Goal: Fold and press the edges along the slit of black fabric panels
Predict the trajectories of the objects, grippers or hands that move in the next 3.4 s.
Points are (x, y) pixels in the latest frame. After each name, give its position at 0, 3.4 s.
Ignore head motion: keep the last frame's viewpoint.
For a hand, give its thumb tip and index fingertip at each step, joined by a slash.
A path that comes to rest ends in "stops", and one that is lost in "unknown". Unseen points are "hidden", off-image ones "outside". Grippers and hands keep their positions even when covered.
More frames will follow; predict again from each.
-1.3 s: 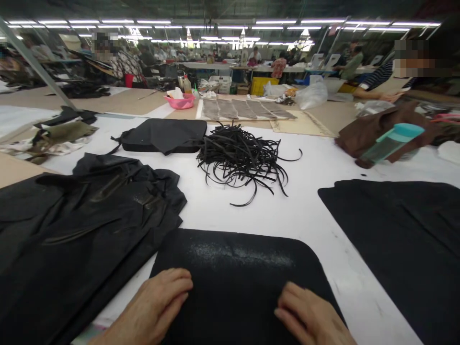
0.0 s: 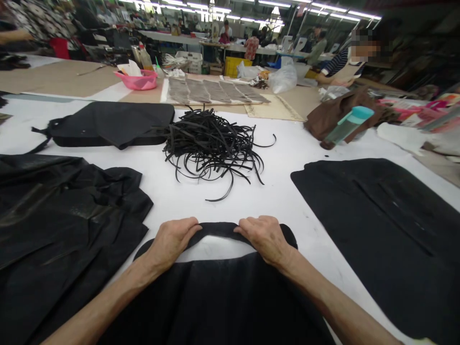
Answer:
black fabric panel with slit: (216, 297) (236, 289)
right hand: (236, 229)/(244, 233) (296, 260)/(279, 241)

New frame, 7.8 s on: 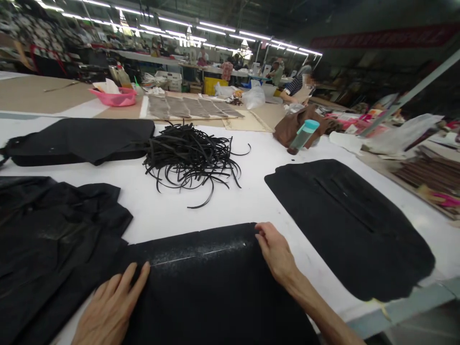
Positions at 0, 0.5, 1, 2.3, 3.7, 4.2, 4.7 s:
black fabric panel with slit: (205, 297) (201, 279) (202, 255) hidden hidden hidden (200, 304)
left hand: (113, 300)/(147, 270) (111, 289)/(136, 264) (156, 250)/(169, 243) unknown
right hand: (261, 236)/(256, 232) (256, 239)/(254, 242) (219, 203)/(210, 201) unknown

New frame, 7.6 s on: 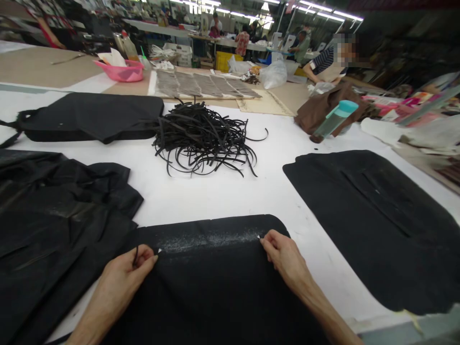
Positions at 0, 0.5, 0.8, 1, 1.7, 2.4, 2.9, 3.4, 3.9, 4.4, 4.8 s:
thin black strip: (136, 256) outside outside (84, 304) (84, 304) (84, 304) (84, 304) (134, 313) (216, 259) (218, 239) (216, 238)
left hand: (157, 255)/(148, 262) (151, 258)/(149, 264) (148, 261)/(154, 256) (181, 288)/(205, 266) (196, 286)/(217, 264) (132, 295)/(168, 269) (134, 292)/(159, 268) (194, 308)/(209, 281) (159, 275)/(162, 285) (162, 244)/(158, 251) (158, 242)/(157, 249)
right hand: (264, 240)/(269, 252) (263, 239)/(270, 247) (271, 241)/(268, 242) (245, 256)/(232, 247) (231, 265)/(215, 250) (262, 261)/(248, 248) (278, 258)/(271, 257) (205, 321)/(208, 331) (265, 244)/(270, 255) (263, 230)/(270, 239) (260, 229)/(268, 240)

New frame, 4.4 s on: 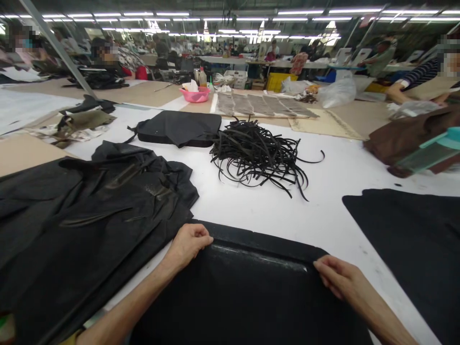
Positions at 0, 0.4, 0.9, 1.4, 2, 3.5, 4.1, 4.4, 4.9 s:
thin black strip: (262, 252) (260, 250) (260, 254) (257, 250) (258, 252) (254, 251) (253, 250) (258, 251) (261, 251)
left hand: (213, 237)/(208, 242) (210, 235)/(208, 240) (211, 238)/(207, 238) (210, 239)/(213, 238) (206, 237)/(207, 243) (199, 239)/(201, 243) (201, 239)/(202, 239) (204, 246)/(214, 248) (199, 259)/(224, 247)
right hand: (313, 262)/(321, 277) (310, 259)/(318, 277) (312, 263)/(317, 273) (312, 261)/(306, 253) (307, 264)/(313, 276) (302, 258)/(312, 276) (303, 258)/(311, 275) (305, 258)/(310, 272) (306, 260)/(308, 271)

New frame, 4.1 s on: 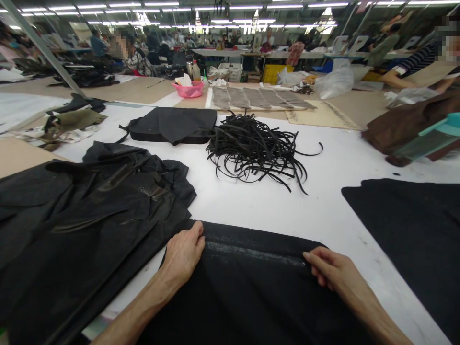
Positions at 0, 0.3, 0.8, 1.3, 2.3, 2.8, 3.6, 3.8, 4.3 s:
thin black strip: (253, 247) (258, 247) (261, 247) (261, 247) (264, 245) (257, 246) (250, 245) (249, 245) (258, 244)
left hand: (200, 238)/(201, 238) (203, 245)/(213, 246) (199, 259)/(224, 245) (202, 257)/(224, 246) (207, 255)/(228, 241) (208, 254)/(228, 239) (218, 247)/(225, 234) (207, 240)/(214, 237) (239, 258)/(258, 246)
right hand: (303, 252)/(312, 268) (306, 252)/(311, 266) (307, 254)/(309, 265) (309, 257)/(313, 269) (315, 255)/(323, 264) (302, 265)/(286, 250) (276, 262)/(262, 245) (273, 262)/(260, 244) (277, 263)/(263, 245)

